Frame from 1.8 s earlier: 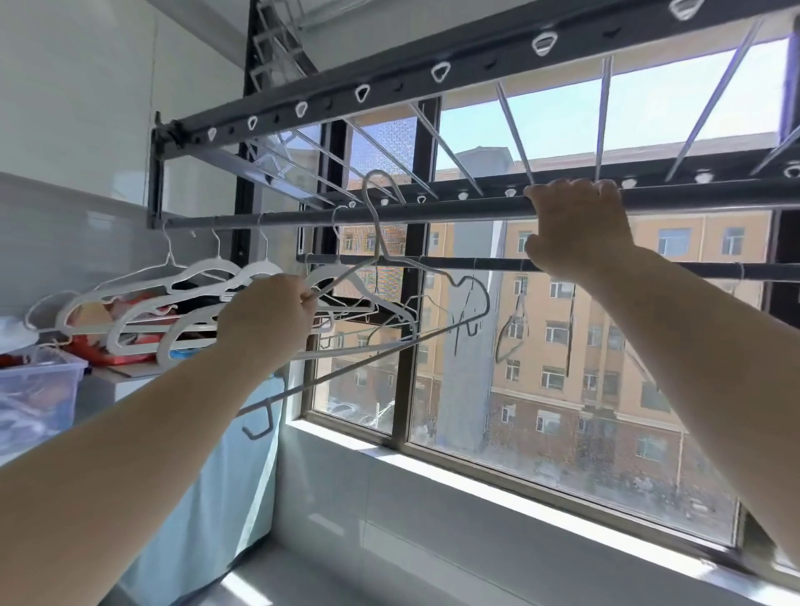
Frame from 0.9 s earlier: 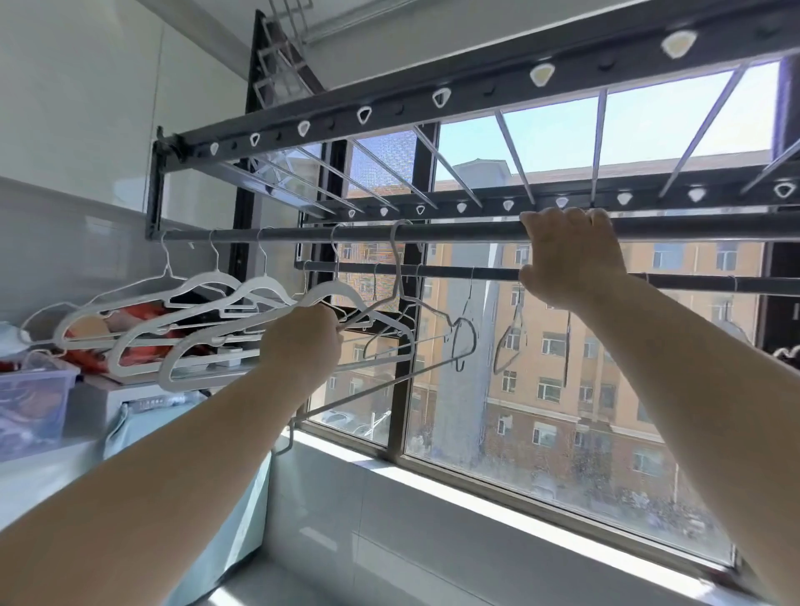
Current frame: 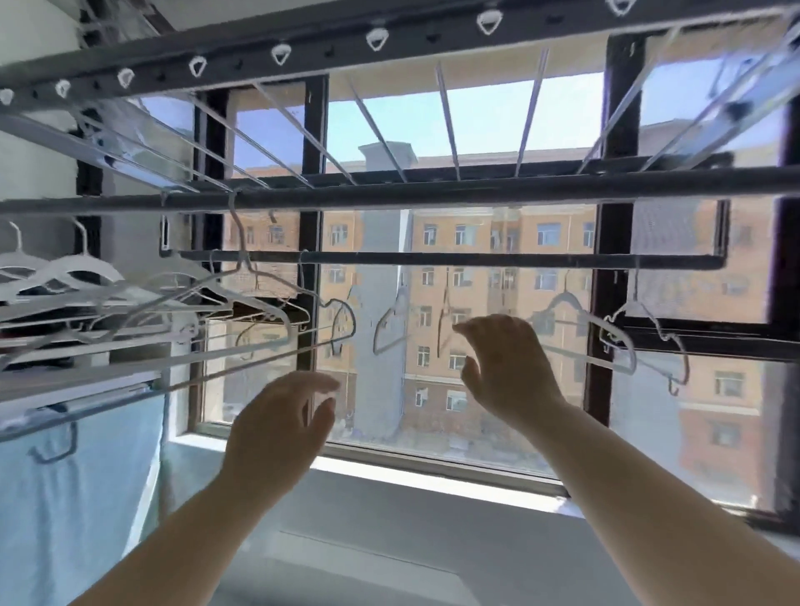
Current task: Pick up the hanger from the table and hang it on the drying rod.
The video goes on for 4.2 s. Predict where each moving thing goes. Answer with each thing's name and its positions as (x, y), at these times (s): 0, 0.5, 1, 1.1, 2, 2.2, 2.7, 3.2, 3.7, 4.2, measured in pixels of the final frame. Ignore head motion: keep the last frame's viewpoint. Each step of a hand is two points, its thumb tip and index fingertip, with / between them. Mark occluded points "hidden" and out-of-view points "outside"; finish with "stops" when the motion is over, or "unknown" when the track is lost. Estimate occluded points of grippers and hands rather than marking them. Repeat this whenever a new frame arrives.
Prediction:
left hand: (336, 382)/(342, 376) (752, 549)/(794, 557) outside outside unknown
right hand: (471, 380)/(460, 343) outside outside unknown

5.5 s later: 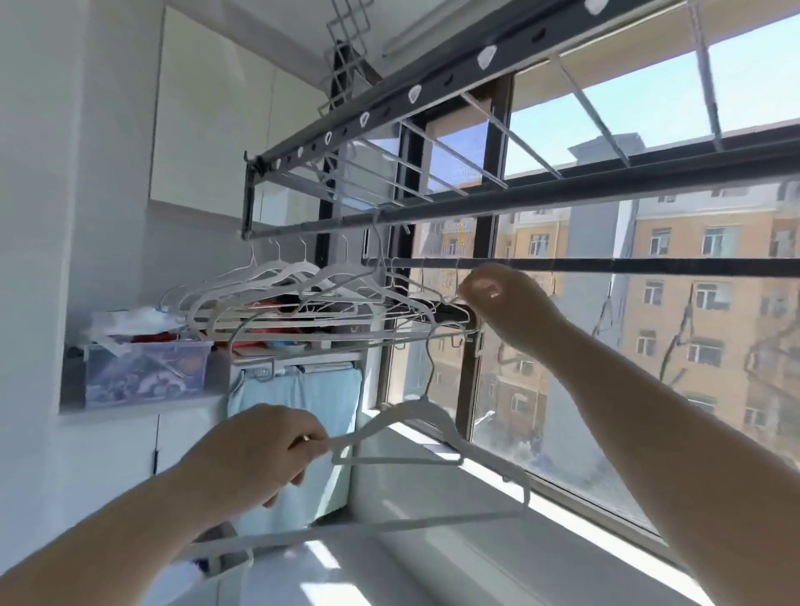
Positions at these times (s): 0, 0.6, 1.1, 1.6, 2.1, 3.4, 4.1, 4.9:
white plastic hanger: (400, 469) (392, 329) (365, 317) (393, 305) (409, 317) (367, 321) hidden hidden
left hand: (332, 438)/(329, 461) (345, 300)/(343, 320) (319, 298)/(320, 313) (345, 283)/(350, 303) (366, 293)/(373, 308) (447, 457)/(460, 450) unknown
right hand: (456, 282)/(449, 287) (502, 179)/(513, 152) (498, 198)/(507, 186) (496, 208)/(505, 187) (491, 218)/(500, 193) (594, 477)/(572, 424) unknown

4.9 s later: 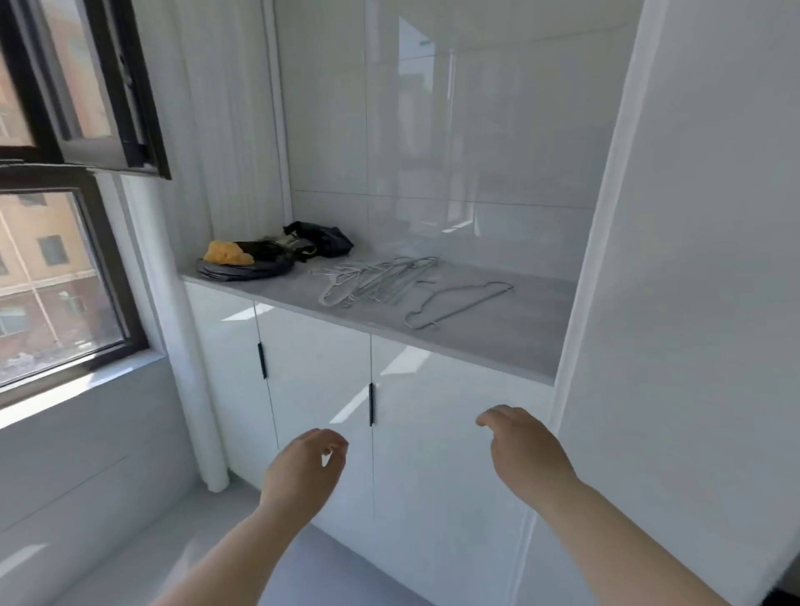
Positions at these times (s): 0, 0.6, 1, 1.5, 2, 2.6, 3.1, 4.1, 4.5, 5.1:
gray wire hanger: (454, 301) (454, 301) (454, 301) (450, 309) (452, 303) (419, 280) (273, 325) hidden hidden hidden
left hand: (338, 433)/(347, 431) (429, 307)/(431, 302) (432, 306)/(424, 297) (422, 312)/(415, 312) (417, 304)/(422, 302) (382, 278)/(381, 293) (205, 333)/(212, 361) unknown
right hand: (503, 419)/(472, 396) (459, 328)/(470, 319) (458, 333)/(465, 348) (457, 335)/(462, 352) (457, 340)/(461, 355) (458, 286)/(469, 267) (309, 288)/(305, 290) unknown

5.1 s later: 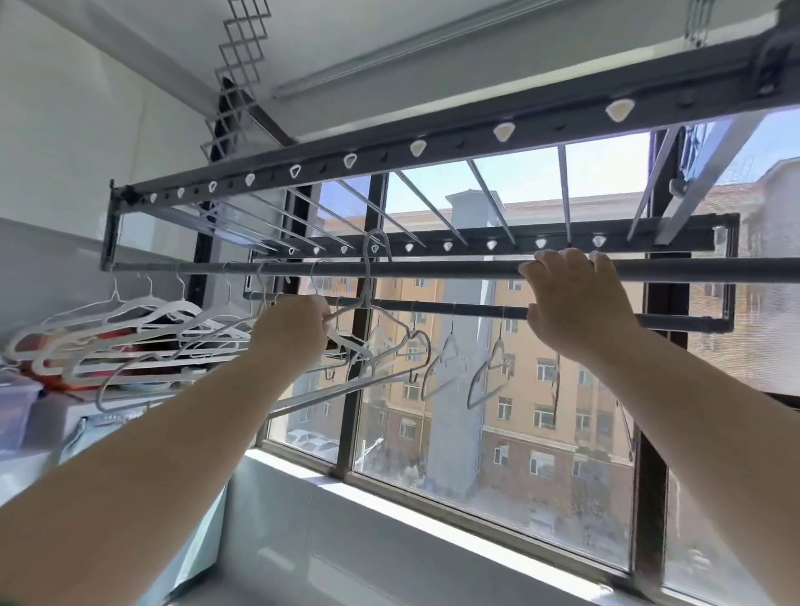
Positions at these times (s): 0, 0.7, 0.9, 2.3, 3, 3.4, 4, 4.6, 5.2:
gray wire hanger: (356, 347) (353, 362) (354, 370) hidden hidden hidden hidden hidden hidden
left hand: (323, 313)/(325, 316) (310, 333)/(321, 337) (325, 329)/(323, 329) outside unknown

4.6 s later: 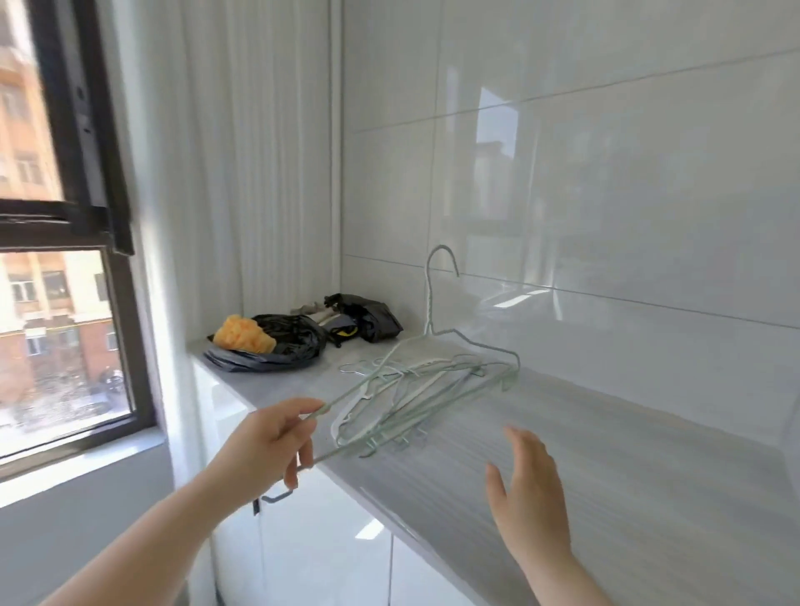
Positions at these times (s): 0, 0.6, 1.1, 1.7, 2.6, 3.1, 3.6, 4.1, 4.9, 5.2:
green wire hanger: (412, 387) (86, 575) hidden hidden hidden hidden hidden hidden hidden hidden
left hand: (308, 417)/(328, 407) outside unknown
right hand: (482, 467)/(494, 438) (181, 430)/(192, 432) unknown

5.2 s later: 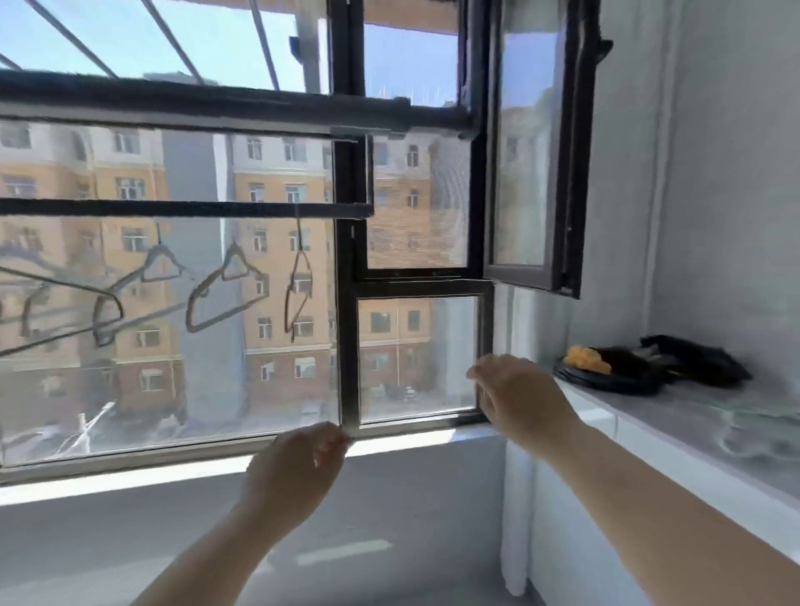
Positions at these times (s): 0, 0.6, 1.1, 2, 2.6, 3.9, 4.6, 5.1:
green wire hanger: hidden outside outside outside outside (567, 424) (34, 409) (15, 290)
left hand: (344, 428)/(354, 430) (727, 504)/(760, 513) (779, 478)/(787, 479) (766, 443)/(760, 432) (743, 383)/(757, 373) (472, 404)/(471, 394) outside outside
right hand: (495, 403)/(476, 385) outside outside outside outside (533, 379)/(544, 381) (207, 213)/(178, 200) (245, 130)/(235, 82)

